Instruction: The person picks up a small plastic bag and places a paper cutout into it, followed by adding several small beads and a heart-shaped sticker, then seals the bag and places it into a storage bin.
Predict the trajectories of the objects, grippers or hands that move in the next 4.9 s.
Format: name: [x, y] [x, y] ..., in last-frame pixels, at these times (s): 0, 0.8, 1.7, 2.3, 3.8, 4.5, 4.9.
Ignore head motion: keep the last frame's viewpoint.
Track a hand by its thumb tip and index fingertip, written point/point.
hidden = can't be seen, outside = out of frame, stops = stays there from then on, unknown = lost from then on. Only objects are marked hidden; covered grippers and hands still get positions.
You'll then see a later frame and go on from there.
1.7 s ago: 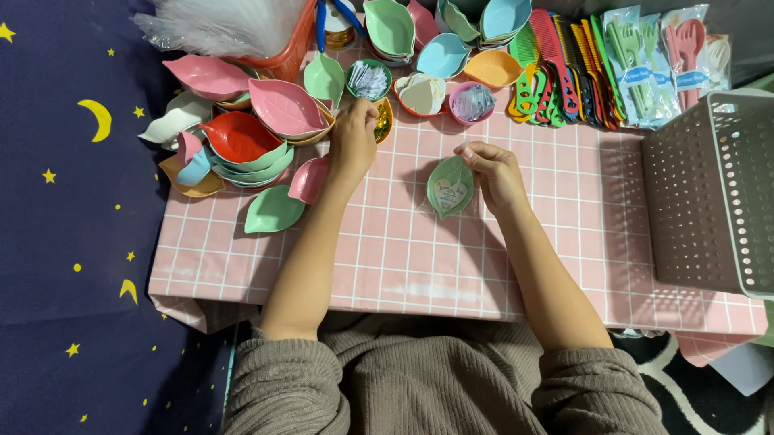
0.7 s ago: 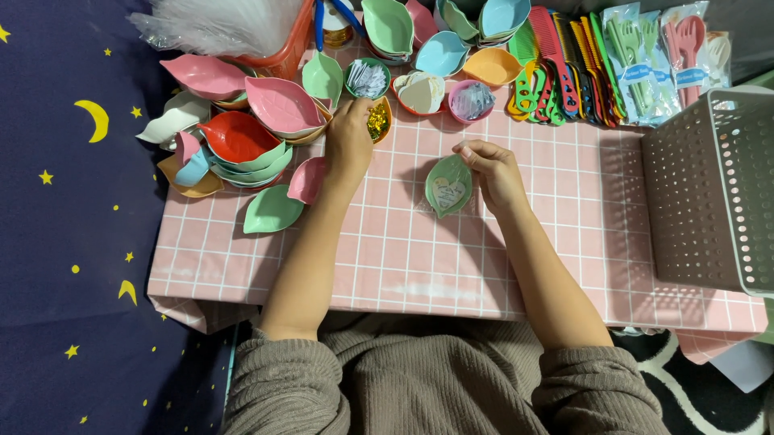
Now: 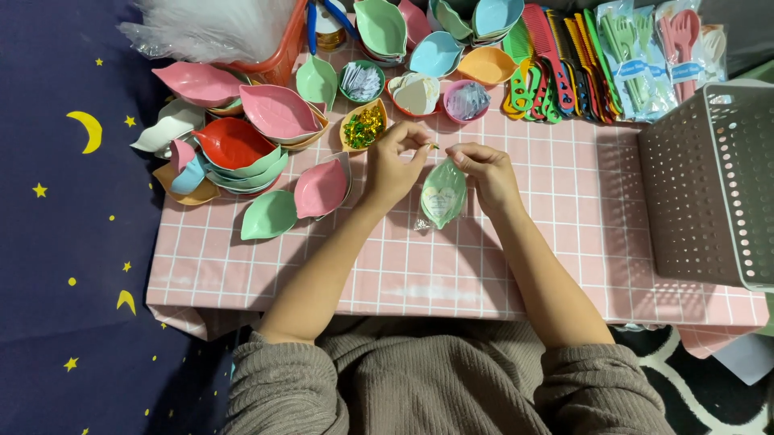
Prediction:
green leaf dish in clear wrapper: [443, 195] [442, 191] [446, 203] [443, 196] [436, 179] [443, 203] [443, 206]
gold twist tie: [433, 146] [448, 154] [443, 169] [440, 157] [427, 149] [447, 159] [455, 164]
left hand: [428, 147]/[429, 137] [443, 154]/[449, 148] [449, 172]/[455, 155] [442, 156]/[441, 149] [425, 151]/[428, 141] [446, 164]/[444, 137] [454, 172]/[449, 142]
right hand: [450, 152]/[449, 151] [447, 153]/[451, 148] [439, 173]/[456, 128] [440, 162]/[459, 121] [434, 179]/[424, 148] [445, 155]/[447, 150] [458, 151]/[455, 152]

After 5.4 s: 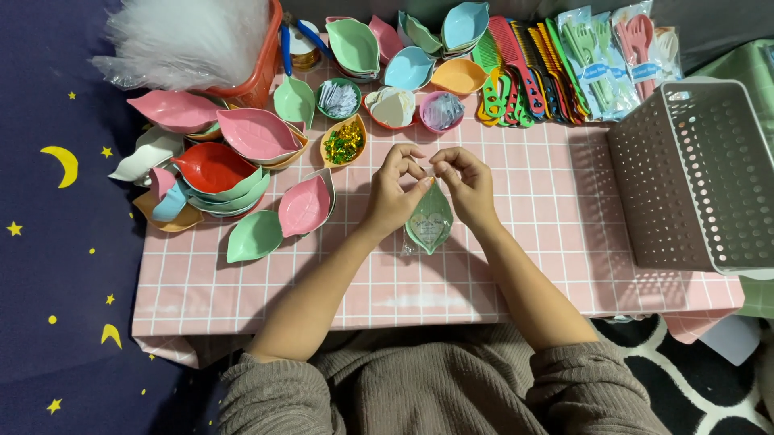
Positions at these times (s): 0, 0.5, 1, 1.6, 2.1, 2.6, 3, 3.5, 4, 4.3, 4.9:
green leaf dish in clear wrapper: [429, 219] [430, 200] [491, 181] [625, 214] [625, 217] [740, 111] [682, 127] [678, 133] stops
left hand: [430, 181]/[422, 157] [422, 164]/[417, 149] [421, 169]/[421, 151] [423, 171]/[426, 156] [423, 172]/[423, 151] [419, 173]/[423, 149] [422, 172]/[426, 154] [420, 172]/[423, 151] [421, 179]/[421, 153] [424, 182]/[424, 154] [240, 110]/[237, 115]
right hand: [435, 160]/[432, 158] [421, 175]/[423, 156] [501, 152]/[509, 143] [654, 187]/[660, 190] [659, 183]/[664, 186] outside [724, 105]/[716, 114] [730, 88]/[761, 65] [491, 184]/[505, 140] [452, 189]/[469, 147] [451, 190]/[463, 153]

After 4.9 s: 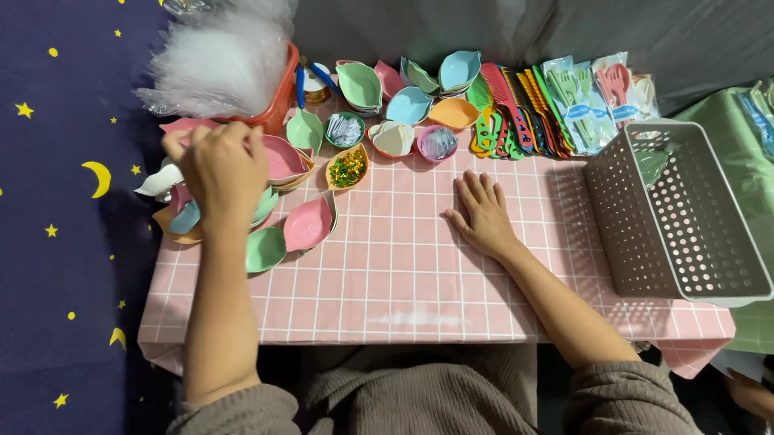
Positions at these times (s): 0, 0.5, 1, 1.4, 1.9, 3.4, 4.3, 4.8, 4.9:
small clear plastic bag: hidden hidden hidden [203, 63] [382, 193] [428, 255] stops
left hand: [258, 135]/[255, 139] [223, 119]/[217, 89] [196, 90]/[217, 89] [172, 52]/[186, 49] [357, 153]/[356, 131] [412, 220]/[415, 202] stops

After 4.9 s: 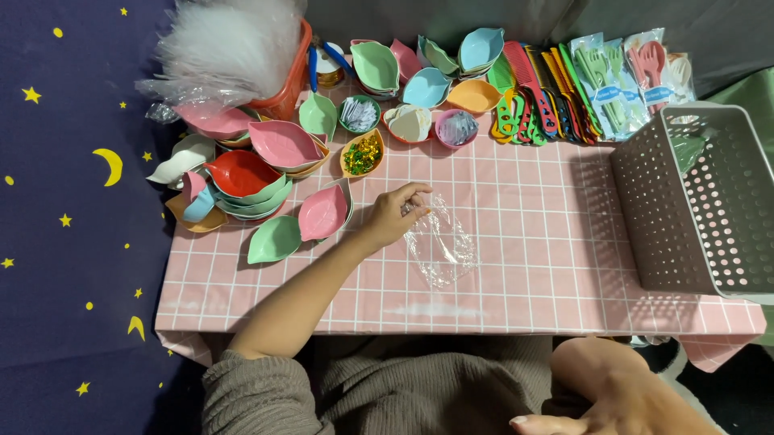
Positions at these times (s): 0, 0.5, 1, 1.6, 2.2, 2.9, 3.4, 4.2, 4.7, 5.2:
small clear plastic bag: [440, 244] [440, 245] [440, 242] [429, 237] [445, 244] [459, 237] [430, 236] stops
pink leaf-shaped dish: [323, 213] [323, 213] [323, 213] [323, 213] [323, 213] [323, 213] [323, 213] [351, 187] [409, 144] [416, 148]
left hand: [427, 209]/[429, 190] [429, 210]/[431, 191] [428, 209]/[431, 193] [428, 209]/[427, 205] [427, 202]/[418, 209] [423, 192]/[417, 205] [383, 189]/[380, 177] [327, 186]/[327, 173] [397, 158]/[392, 130] [408, 164]/[397, 136]

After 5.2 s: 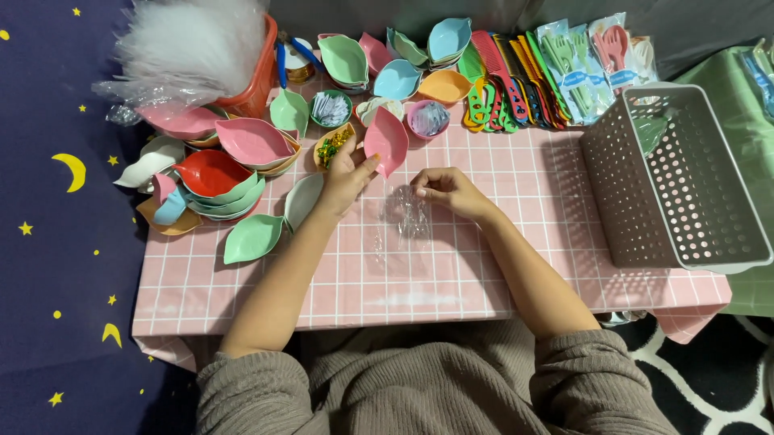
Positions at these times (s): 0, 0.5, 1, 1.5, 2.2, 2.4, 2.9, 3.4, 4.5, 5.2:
small clear plastic bag: [402, 224] [403, 226] [401, 226] [399, 228] [416, 236] [409, 223] [402, 220] [411, 218] [411, 222] [411, 209]
pink leaf-shaped dish: [386, 141] [388, 152] [388, 162] [379, 169] [394, 190] [401, 169] [399, 166] [383, 167] [387, 168] [396, 163]
heart-shaped paper tag: hidden hidden hidden hidden hidden hidden hidden hidden [394, 113] [419, 140]
left hand: [379, 157]/[367, 131] [369, 144]/[373, 124] [365, 172]/[387, 139] [358, 158]/[375, 129] [387, 165]/[389, 135] [386, 159]/[377, 135] [392, 172]/[387, 158] [379, 180]/[360, 173] [385, 178]/[367, 171] [391, 173]/[380, 150]
right hand: [412, 193]/[414, 198] [414, 194]/[418, 199] [413, 194]/[417, 197] [411, 200]/[414, 199] [409, 190]/[415, 188] [419, 176]/[425, 173] [417, 169]/[424, 162] [386, 116]/[374, 97] [401, 107]/[408, 103] [423, 130]/[427, 121]

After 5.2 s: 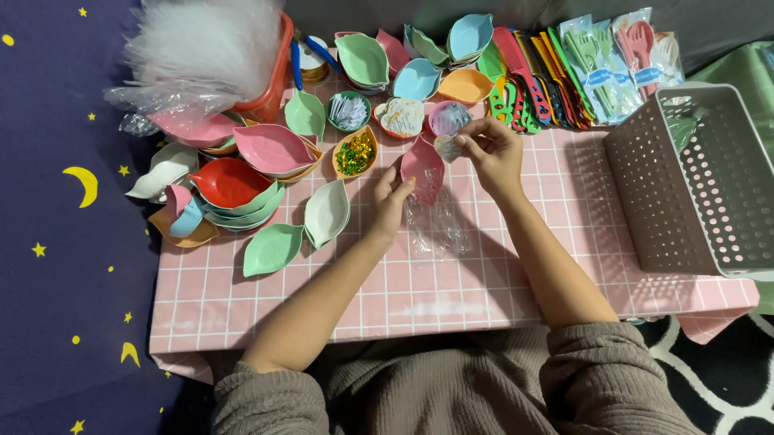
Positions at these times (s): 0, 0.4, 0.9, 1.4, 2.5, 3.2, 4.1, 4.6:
small clear plastic bag: [437, 217] [439, 220] [439, 228] [430, 221] [426, 208] [422, 198] [426, 208] [420, 211]
pink leaf-shaped dish: [422, 170] [428, 174] [429, 172] [431, 195] [425, 216] [420, 204] [426, 215] [420, 213]
heart-shaped paper tag: [449, 147] [422, 166] [424, 178] [429, 201] [426, 216] [418, 205] [428, 220] [421, 219]
left hand: [416, 180]/[403, 156] [426, 182]/[413, 153] [420, 181]/[413, 159] [417, 178]/[413, 156] [419, 170]/[409, 163] [415, 173]/[401, 159] [424, 175]/[421, 166] [417, 176]/[417, 169]
right hand: [453, 137]/[458, 128] [431, 158]/[437, 156] [432, 151]/[429, 132] [428, 186]/[421, 157] [439, 166]/[439, 166] [436, 163]/[442, 137] [433, 158]/[418, 175] [422, 171]/[421, 186]

